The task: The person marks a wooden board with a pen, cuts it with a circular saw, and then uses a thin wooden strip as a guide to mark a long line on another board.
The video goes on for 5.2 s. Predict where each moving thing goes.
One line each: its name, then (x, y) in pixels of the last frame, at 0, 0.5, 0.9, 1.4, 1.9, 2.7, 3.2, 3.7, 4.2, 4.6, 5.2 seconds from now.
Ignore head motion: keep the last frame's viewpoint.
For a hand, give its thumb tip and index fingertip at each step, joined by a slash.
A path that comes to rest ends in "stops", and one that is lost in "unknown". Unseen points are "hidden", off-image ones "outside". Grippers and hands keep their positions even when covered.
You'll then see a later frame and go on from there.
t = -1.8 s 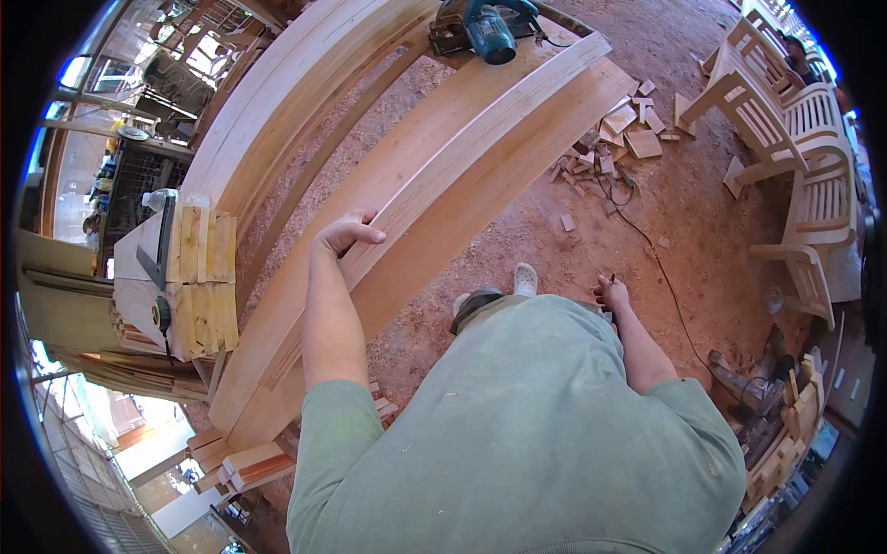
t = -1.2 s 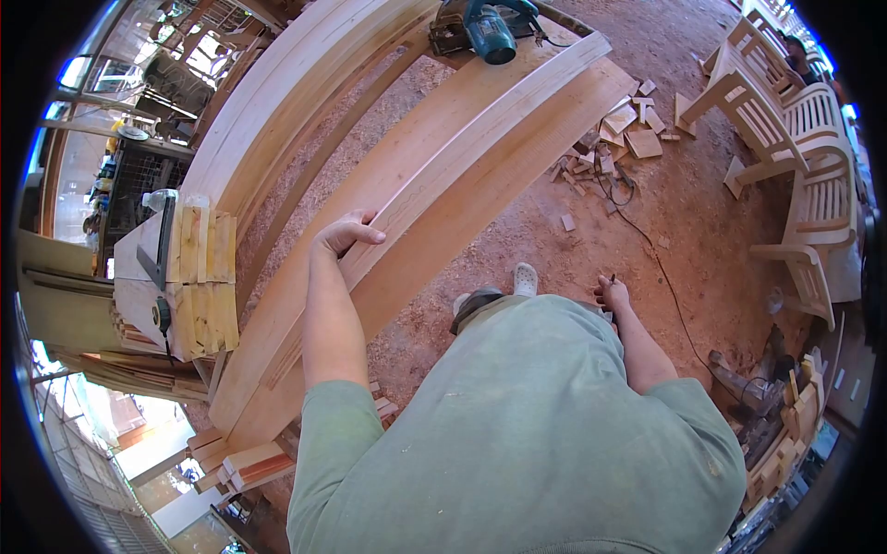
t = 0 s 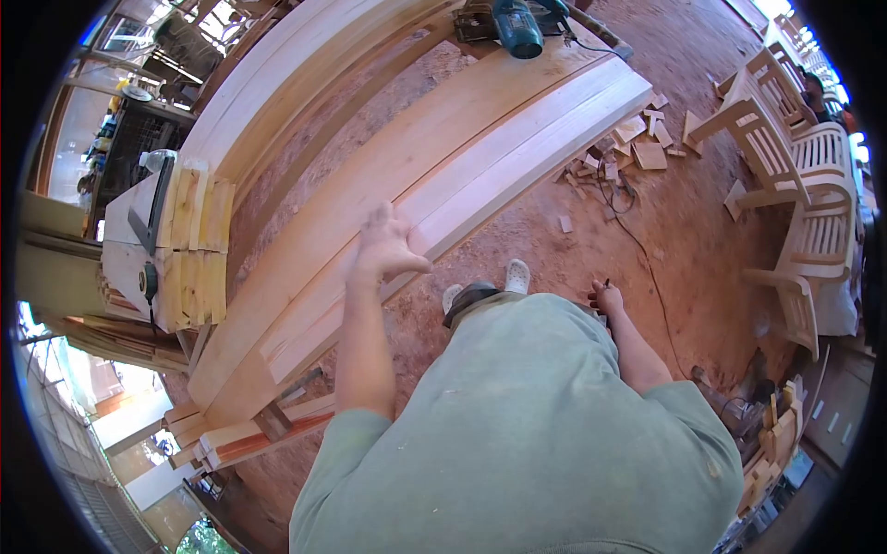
pale wooden plank: (464, 172) (456, 182) (446, 205) (460, 232) (472, 243) (422, 182) (409, 187) (407, 173) (405, 186) (427, 197) (439, 199)
pale wooden plank: (478, 194) (471, 207) (459, 229) (472, 255) (485, 269) (433, 195) (419, 204) (418, 196) (412, 201) (441, 218) (455, 221)
pen: (606, 284) (614, 236) (548, 167) (542, 152) (548, 152) (492, 114) (469, 86) (462, 82) (484, 82) (523, 147) (532, 180)
left hand: (427, 267)/(404, 241) (409, 288)/(371, 238) (372, 313)/(347, 284) (378, 308)/(355, 291) (372, 303)/(352, 302) (346, 301)/(335, 245) (327, 269)/(331, 239) (312, 227)/(306, 252) (339, 249)/(324, 253) (376, 292)/(327, 267) (374, 302)/(342, 282)
right hand: (592, 280)/(592, 288) (603, 211)/(602, 207) (528, 133)/(530, 115) (519, 130)/(529, 121) (531, 135)/(534, 121) (501, 108)/(503, 102) (475, 87)/(487, 82) (467, 80)/(477, 74) (452, 96)/(467, 85) (524, 175)/(488, 122) (528, 187)/(500, 140)

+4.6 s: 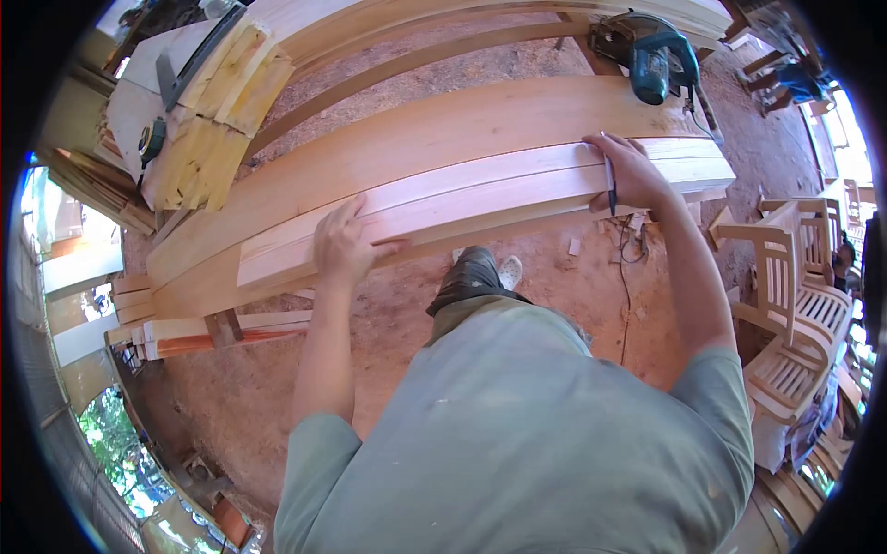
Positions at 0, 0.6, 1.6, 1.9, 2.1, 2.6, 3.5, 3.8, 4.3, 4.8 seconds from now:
pale wooden plank: (485, 172) (496, 180) (516, 203) (574, 205) stops
pale wooden plank: (489, 199) (501, 208) (522, 230) (580, 230) stops
pen: (610, 183) (601, 215) (614, 213) (676, 156) (701, 109) (723, 61) outside (741, 28) (732, 78) (718, 124)
teal circular saw: (647, 58) (647, 58) (647, 58) (647, 58) (647, 58) (651, 55) outside outside outside outside
left hand: (403, 247)/(362, 200) (393, 255)/(368, 220) (469, 202)/(439, 194) (515, 122)/(495, 130) (528, 76)/(505, 67) (533, 75)/(516, 87) (532, 75)/(516, 85) (532, 76)/(518, 87) (532, 74)/(517, 87) (537, 73)/(518, 79)
right hand: (598, 207)/(590, 142) (593, 219)/(594, 164) (603, 216)/(607, 169) (661, 129)/(668, 119) (696, 88)/(708, 75) (668, 60)/(670, 47) outside outside outside (717, 120)/(719, 128)

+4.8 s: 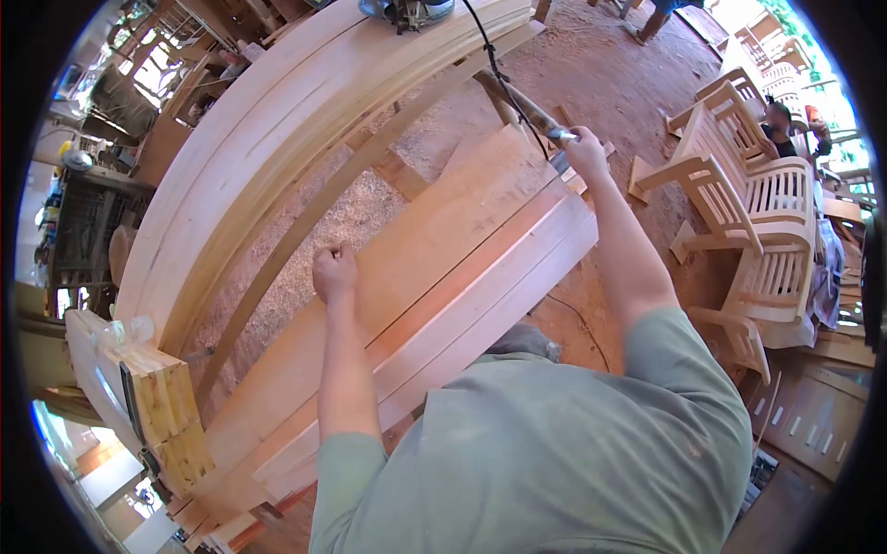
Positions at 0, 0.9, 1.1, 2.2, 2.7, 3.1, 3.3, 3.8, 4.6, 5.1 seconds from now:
pen: (565, 137) (541, 294) (544, 294) (521, 280) (500, 266) (497, 273) (495, 277) (455, 353) (507, 300) (529, 274)
long thin wooden strip: (319, 211) (319, 211) (322, 223) (355, 304) (378, 287) (377, 298) (376, 294) (364, 312) (402, 275) (397, 270)
left hand: (347, 244)/(338, 254) (233, 360)/(226, 353) (214, 385)/(203, 381) (386, 382)/(381, 374) (386, 364)/(364, 354) (396, 361)/(363, 361) (395, 371)/(361, 373) (356, 446)/(333, 431) (397, 408)/(375, 393) (377, 394)/(354, 388)
right hand: (562, 135)/(570, 138) (540, 276)/(547, 255) (544, 274)/(552, 254) (496, 264)/(513, 256) (482, 261)/(482, 244) (482, 266)/(488, 252) (480, 274)/(486, 258) (453, 354)/(407, 322) (512, 309)/(479, 273) (495, 234)/(481, 214)

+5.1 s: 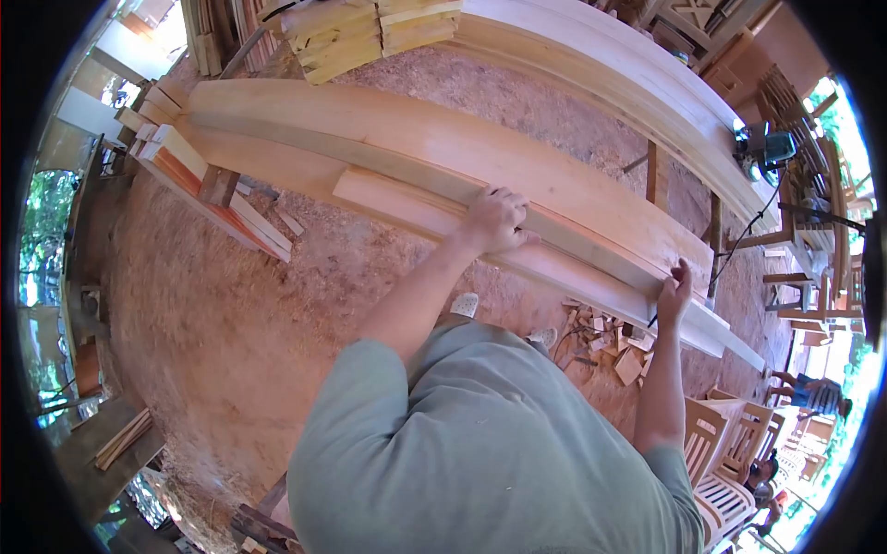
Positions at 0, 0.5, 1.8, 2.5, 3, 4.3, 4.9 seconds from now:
pen: (656, 316) (658, 249) (685, 259) (694, 266) (690, 261) (702, 274) (698, 271)
long thin wooden strip: (538, 226) (539, 223) (618, 248) (620, 249) (612, 247) (526, 204) (541, 217)
left hand: (535, 242)/(520, 218) (536, 239)/(517, 220) (527, 224)/(515, 196) (564, 240)/(549, 214) (542, 231)/(516, 201) (545, 230)/(529, 204) (545, 231)/(528, 212)
right hand: (673, 275)/(679, 259) (643, 258)/(640, 245) (667, 262)/(664, 264) (674, 268)/(673, 271) (667, 269)/(668, 271) (681, 271)/(678, 277) (667, 274)/(673, 272)

